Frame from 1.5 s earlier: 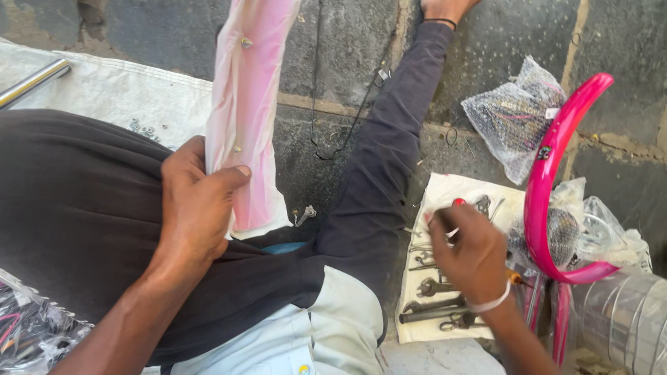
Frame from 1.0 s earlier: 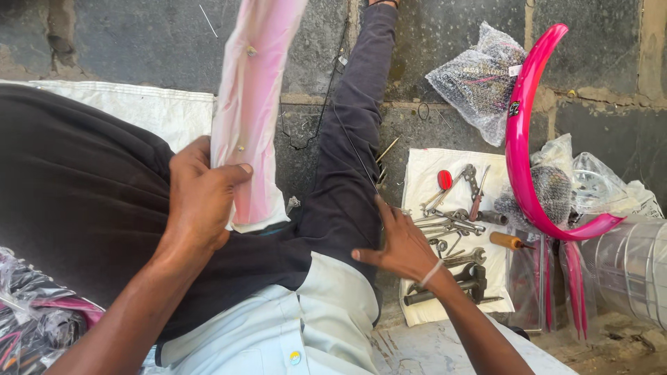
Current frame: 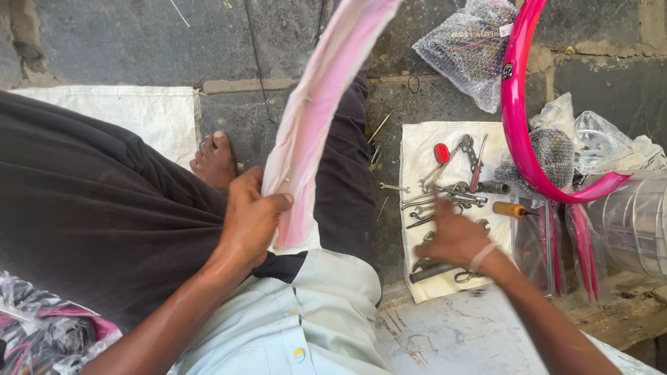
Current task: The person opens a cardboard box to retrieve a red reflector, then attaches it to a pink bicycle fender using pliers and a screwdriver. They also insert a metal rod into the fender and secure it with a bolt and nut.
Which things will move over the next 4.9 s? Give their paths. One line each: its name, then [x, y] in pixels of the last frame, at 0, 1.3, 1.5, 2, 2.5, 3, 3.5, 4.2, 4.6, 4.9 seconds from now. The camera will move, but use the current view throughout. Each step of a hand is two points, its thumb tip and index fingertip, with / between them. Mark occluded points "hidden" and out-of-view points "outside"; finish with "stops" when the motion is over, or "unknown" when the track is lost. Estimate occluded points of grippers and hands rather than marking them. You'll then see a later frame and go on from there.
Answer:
long pink fender in white plastic wrap: [318, 104] [383, 99] [382, 104] [340, 92] [147, 8] outside outside outside [402, 30] [407, 60]
black U-shaped metal stay rod: hidden [472, 197] [459, 207] [358, 186] [231, 45] outside outside [304, 56] [442, 130] [464, 185]
left hand: [292, 197]/[293, 177] [334, 206]/[329, 201] [333, 201]/[326, 204] [309, 200]/[305, 189] [129, 96]/[119, 100] outside [0, 31]/[12, 30] [202, 138]/[206, 123] [315, 201]/[315, 192] [314, 209]/[312, 202]
right hand: [415, 253]/[441, 183] [363, 192]/[468, 187] [388, 199]/[436, 174] [415, 189]/[416, 183] [400, 112]/[403, 105] [158, 156]/[144, 141] [155, 161]/[150, 151] [358, 60]/[362, 61] [349, 175]/[347, 172] [316, 203]/[311, 203]

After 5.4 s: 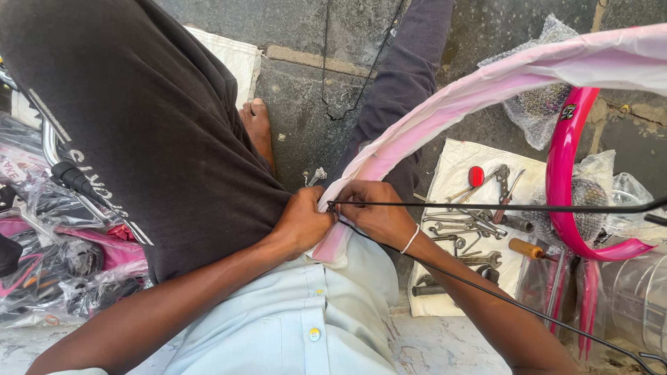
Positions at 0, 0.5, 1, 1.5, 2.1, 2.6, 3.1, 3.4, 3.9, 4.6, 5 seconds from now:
long pink fender in white plastic wrap: [464, 96] [456, 87] [457, 87] [459, 91] [459, 88] [463, 85] [467, 88] [468, 89] [462, 84] outside outside
black U-shaped metal stay rod: [490, 250] [483, 228] [480, 231] [482, 236] [481, 231] [484, 232] [486, 238] [487, 240] [484, 207] [427, 8] [355, 17]
left hand: [334, 216]/[335, 208] [332, 216]/[333, 208] [333, 216]/[333, 207] [331, 219]/[332, 212] [332, 219]/[332, 214] [331, 218]/[330, 212] [333, 218]/[331, 212] [332, 217]/[331, 212] [331, 219]/[335, 210] [311, 154]/[331, 184] [314, 214]/[301, 159]
right hand: [341, 207]/[340, 205] [351, 206]/[343, 199] [338, 214]/[328, 206] [337, 214]/[332, 205] [346, 217]/[337, 207] [357, 205]/[338, 197] [347, 216]/[339, 211] [342, 217]/[333, 207] [365, 207]/[345, 191] [461, 69]/outside [388, 81]/[292, 51]

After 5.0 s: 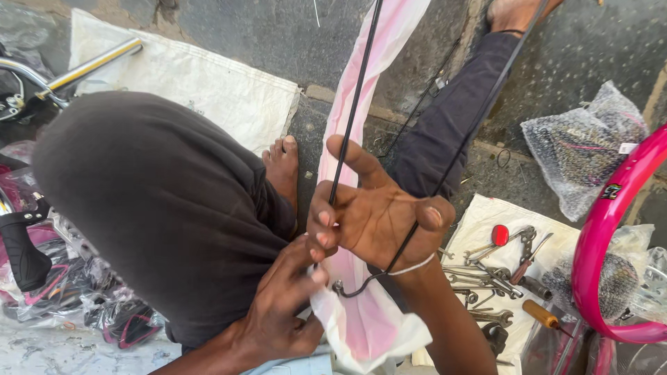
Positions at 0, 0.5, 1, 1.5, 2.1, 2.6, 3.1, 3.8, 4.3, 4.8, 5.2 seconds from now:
long pink fender in white plastic wrap: [370, 68] [353, 93] [386, 142] [402, 185] [367, 170] [361, 174] [359, 176] [355, 185] [376, 190] [467, 207] [493, 149]
black U-shaped metal stay rod: [412, 120] [380, 138] [370, 172] [355, 179] [374, 193] [368, 192] [372, 196] [367, 199] [374, 199] [464, 151] [475, 94]
small silver wrench: hidden hidden hidden [430, 251] [377, 329] [358, 320] [445, 291] [358, 324] [373, 331] [406, 277] [436, 230]
long screwdriver with pink handle: hidden hidden hidden [441, 201] hidden hidden hidden hidden hidden [428, 221] [533, 288]
left hand: [328, 301]/[323, 268] [345, 295]/[337, 267] [356, 315]/[358, 290] [355, 328]/[353, 302] [357, 348]/[360, 285] [356, 343]/[356, 293] [346, 343]/[355, 299] [352, 353]/[355, 301] [358, 341]/[359, 320] [414, 277]/[427, 239] [446, 254]/[455, 218]
right hand: [436, 219]/[333, 149] [396, 181]/[311, 147] [460, 204]/[404, 169] [437, 265]/[444, 252] [432, 374]/[401, 329] [424, 370]/[382, 321] [449, 286]/[441, 226] [416, 362]/[379, 326] [428, 356]/[402, 306] [409, 229]/[419, 231] [505, 365]/[513, 339]

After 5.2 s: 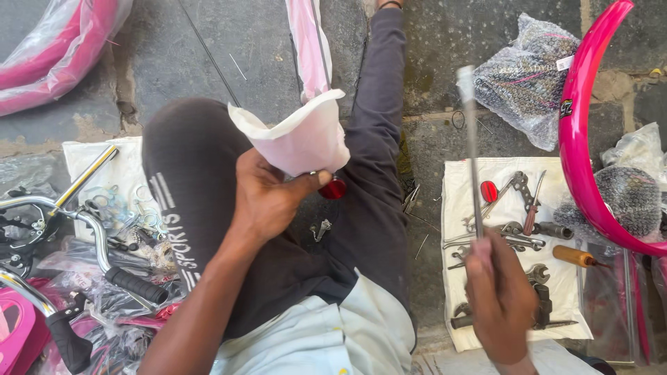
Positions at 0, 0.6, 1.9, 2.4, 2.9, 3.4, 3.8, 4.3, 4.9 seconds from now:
long pink fender in white plastic wrap: [311, 83] [276, 89] [278, 101] [281, 101] [273, 96] [274, 97] [274, 99] [268, 100] [290, 91]
black U-shaped metal stay rod: [266, 52] [253, 71] [254, 78] [251, 77] [243, 77] [251, 75] [245, 79] [239, 72] [230, 63]
small silver wrench: [323, 169] [321, 86] [314, 102] [305, 91] [286, 86] [301, 83] [293, 81] hidden hidden
long screwdriver with pink handle: [475, 193] [426, 284] [411, 283] [420, 288] [409, 285] [404, 282] [400, 278] [414, 290] [441, 243]
left hand: [326, 176]/[320, 146] [326, 160]/[320, 142] [319, 155]/[310, 142] [315, 148]/[301, 147] [304, 144]/[290, 135] [306, 145]/[293, 139] [306, 148]/[291, 131] [289, 144]/[283, 130] [289, 156]/[282, 131]
right hand: [478, 270]/[481, 246] [485, 368]/[472, 364] [453, 369]/[455, 361] [485, 374]/outside outside unknown

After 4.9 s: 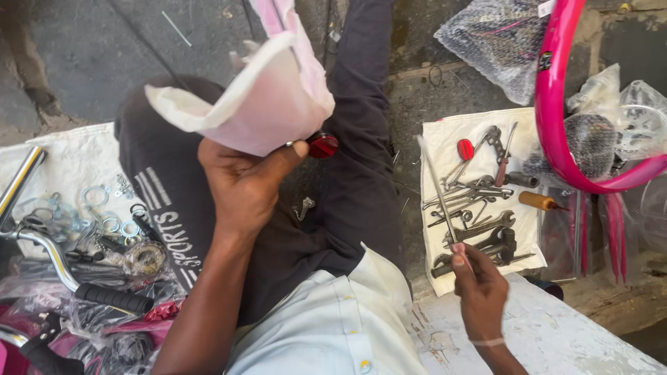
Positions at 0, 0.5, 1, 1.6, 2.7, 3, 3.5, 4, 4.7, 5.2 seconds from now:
long pink fender in white plastic wrap: [292, 68] [298, 40] [309, 27] outside hidden [68, 263] [104, 275] [89, 270] [48, 261] hidden
black U-shaped metal stay rod: [214, 36] [321, 25] [356, 19] outside outside outside outside outside outside outside
small silver wrench: hidden [393, 157] [379, 144] hidden hidden hidden hidden hidden hidden hidden
left hand: [299, 145]/[288, 118] [352, 192]/[350, 166] [348, 205]/[353, 128] [339, 225]/[336, 214] unknown
right hand: [456, 265]/[458, 251] [429, 162]/[423, 135] [416, 120]/[409, 112] [387, 131]/[383, 124] [113, 152]/[79, 52] [66, 77]/[45, 45] outside outside [133, 29]/[155, 27] outside

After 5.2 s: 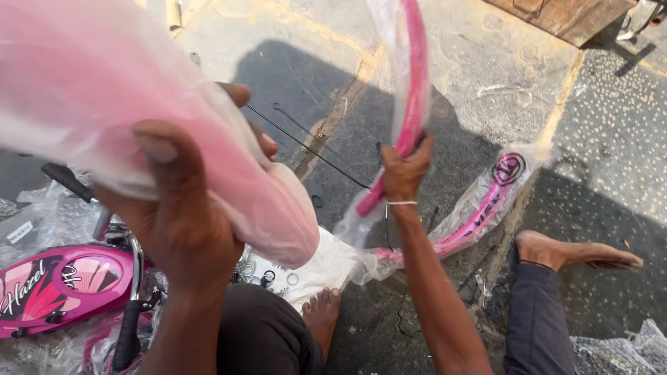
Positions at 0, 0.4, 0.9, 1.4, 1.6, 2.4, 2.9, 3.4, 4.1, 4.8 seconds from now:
long pink fender in white plastic wrap: [177, 125] [241, 87] [357, 72] [356, 148] [346, 152] [353, 106] [342, 110] [310, 109] hidden hidden
black U-shaped metal stay rod: [199, 181] [247, 198] [308, 228] [290, 250] [291, 250] [290, 252] [276, 207] hidden hidden hidden
bagged pink fender with black logo: [469, 229] [469, 229] [469, 229] [469, 229] [469, 229] [469, 229] [469, 229] [469, 229] [437, 240] [368, 198]
bagged pink fender with metal bracket: [412, 115] [416, 107] [427, 87] [356, 92] [341, 104] [386, 101] [391, 89] [389, 76] hidden hidden
left hand: [159, 139]/[155, 88] [173, 70]/[245, 46] [307, 43]/[358, 31] [334, 69]/[388, 59] [346, 80]/[397, 73] [329, 97]/[389, 84] [363, 129]/[420, 96] [320, 127]/[318, 109] [297, 301]/[297, 290] [259, 277]/[256, 261]
right hand: [390, 148]/[418, 126] [647, 286]/outside [434, 249]/[510, 215] [401, 256]/[467, 224] [389, 262]/[462, 240] [418, 259]/[493, 232] [374, 268]/[448, 241] [407, 305]/[427, 277] [414, 241]/[421, 245] [349, 189]/[349, 193]

